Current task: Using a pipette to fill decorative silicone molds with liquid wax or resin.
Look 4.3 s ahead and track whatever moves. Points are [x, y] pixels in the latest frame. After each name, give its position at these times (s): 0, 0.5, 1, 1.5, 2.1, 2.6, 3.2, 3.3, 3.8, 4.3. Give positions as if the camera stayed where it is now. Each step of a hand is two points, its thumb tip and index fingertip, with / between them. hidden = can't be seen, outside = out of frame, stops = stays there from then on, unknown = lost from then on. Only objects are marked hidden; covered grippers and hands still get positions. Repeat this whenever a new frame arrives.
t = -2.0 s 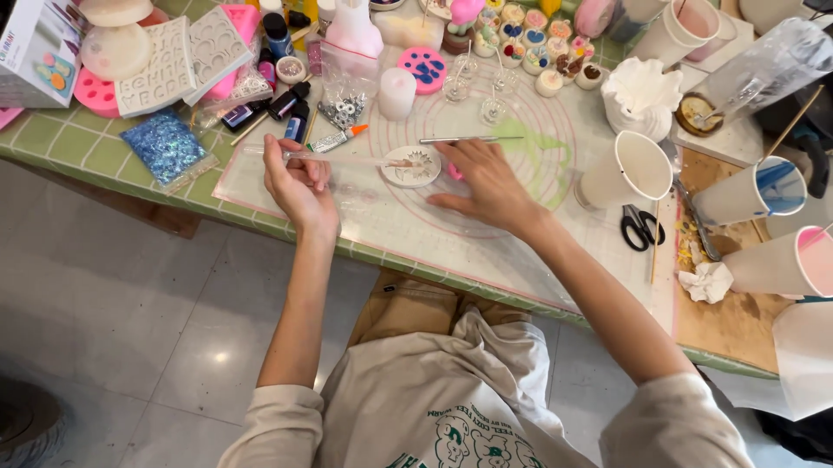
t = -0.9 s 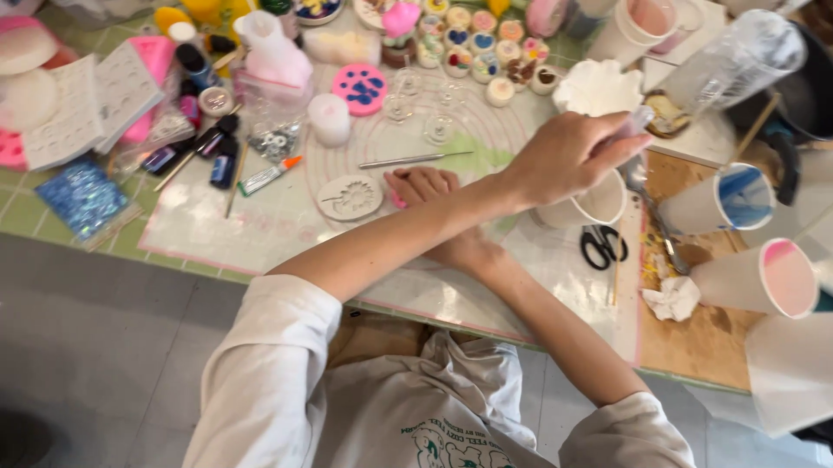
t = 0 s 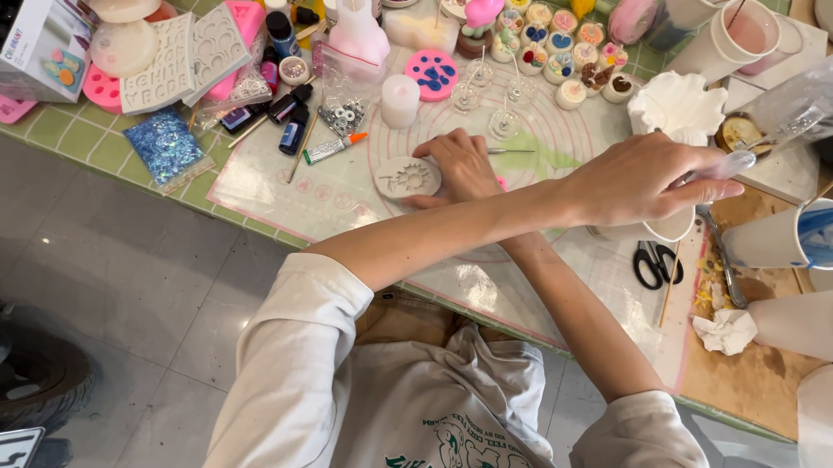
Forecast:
clear plastic pipette: [709, 173] [676, 154] [657, 140] [501, 72] [280, 127] [253, 126] [145, 101] [151, 104] [149, 100] [104, 72]
white oval sunflower mold: [406, 178] [529, 240] [560, 255] [432, 194] [405, 181] [376, 172] [410, 187] stops
gray mold with round cavities: [219, 49] [219, 49] [219, 49] [219, 49] [219, 49] [219, 49] [219, 49] [219, 49] [208, 53] [151, 49]
left hand: [738, 196]/[722, 185] [723, 146]/[703, 162] [678, 104]/[674, 124] [446, 23]/[452, 55] [195, 104]/[233, 122] [168, 131]/[205, 133] [27, 115]/[99, 116] [32, 116]/[104, 118] [24, 110]/[94, 112] outside
right hand: [410, 207]/[417, 156] [521, 262]/[553, 225] [543, 276]/[578, 236] [426, 222]/[442, 168] [400, 210]/[414, 152] [361, 198]/[355, 180] [198, 130]/[175, 99] [200, 120]/[181, 92] [209, 126]/[187, 87] [158, 38]/[162, 17]

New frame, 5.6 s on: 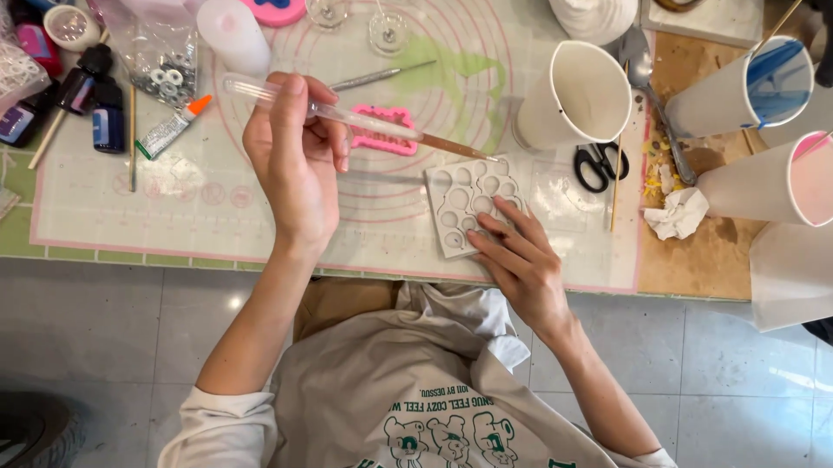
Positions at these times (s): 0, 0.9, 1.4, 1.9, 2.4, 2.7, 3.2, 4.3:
clear plastic pipette: [358, 120] outside outside [72, 20] [279, 79] [315, 98] [301, 95] [299, 146]
gray mold with round cavities: [475, 204] outside outside outside hidden hidden hidden hidden
white alphabet mold: hidden hidden outside [200, 122] [455, 196] [453, 196] [451, 184] [451, 184]
white paper cup of brown liquid: [577, 97] [577, 97] [577, 97] [577, 97] [577, 97] [577, 97] [577, 97] [557, 85]
left hand: [286, 84]/[315, 104] outside outside outside [135, 17]/[215, 69] [208, 44]/[264, 91] [225, 58]/[260, 92] [246, 95]/[267, 130]
right hand: [480, 253]/[476, 230] outside outside [141, 48]/[127, 37] [497, 232]/[499, 215] [476, 248]/[476, 224] [560, 193]/[558, 184] [523, 121]/[553, 88]

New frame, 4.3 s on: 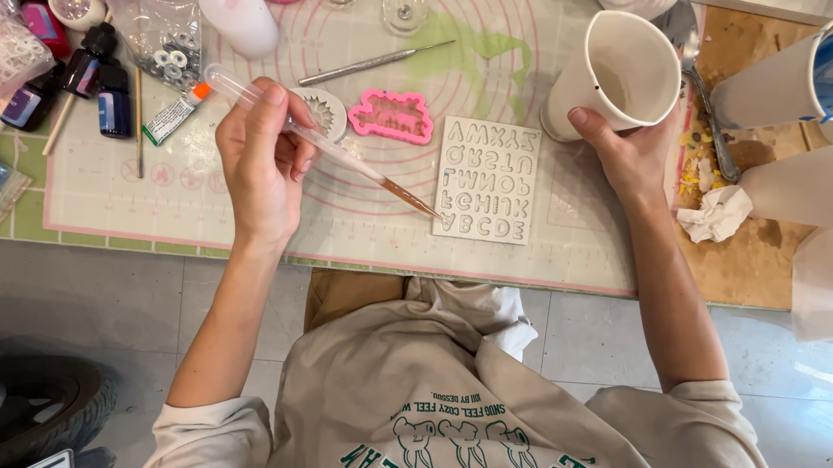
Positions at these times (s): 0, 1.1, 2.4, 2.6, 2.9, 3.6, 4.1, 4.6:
clear plastic pipette: [325, 146] [328, 146] [339, 140] [339, 140] [337, 141] [329, 140] [353, 75] [546, 101]
white paper cup of brown liquid: [617, 75] [615, 77] [609, 82] [607, 82] [608, 83] [606, 83] [597, 111] [582, 138]
left hand: [269, 92]/[292, 127] [281, 95]/[304, 129] [299, 89]/[320, 126] [296, 88]/[318, 127] [295, 90]/[317, 129] [286, 90]/[310, 127] [242, 10]/[296, 65] [573, 78]/[562, 86]
right hand: [572, 114]/[610, 76] [570, 114]/[610, 76] [565, 120]/[617, 70] [561, 120]/[619, 67] [562, 121]/[620, 67] [558, 120]/[618, 68] [545, 147]/[616, 72] [527, 155]/[588, 84]

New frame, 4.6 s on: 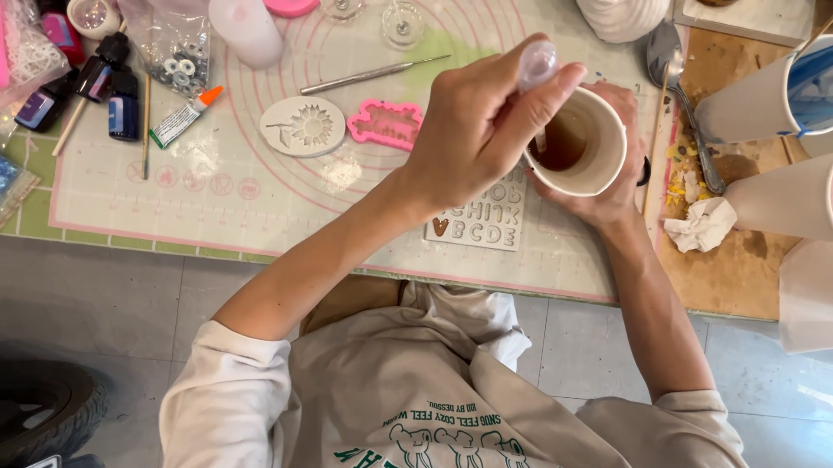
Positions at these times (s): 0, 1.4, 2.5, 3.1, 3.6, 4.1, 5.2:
clear plastic pipette: [538, 104] [519, 108] [340, 154] [354, 162] [352, 158] [352, 155] [380, 160]
white paper cup of brown liquid: [575, 140] [573, 141] [583, 114] [581, 118] stops
left hand: [563, 82]/[553, 89] [548, 97]/[540, 102] [300, 105]/[318, 146] [321, 117]/[340, 157] [320, 114]/[339, 155] [320, 111]/[341, 152] [354, 115]/[370, 156]
right hand: [522, 158]/[582, 88] [521, 158]/[576, 94] [535, 145]/[597, 82] [534, 148]/[592, 82] stops

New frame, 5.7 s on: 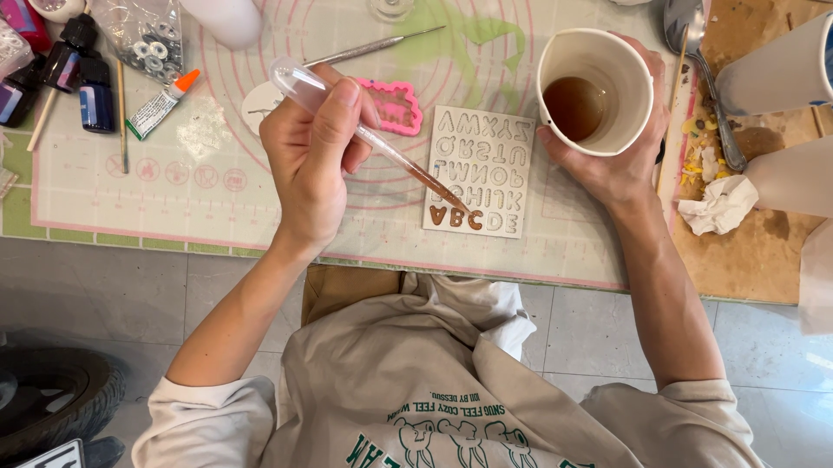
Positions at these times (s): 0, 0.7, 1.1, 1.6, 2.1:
clear plastic pipette: [374, 140] [392, 138] [400, 143] [400, 139] [408, 138]
left hand: [343, 92]/[365, 135] [358, 88]/[383, 126] [374, 95]/[395, 131] [375, 90]/[396, 127] [377, 87]/[399, 133]

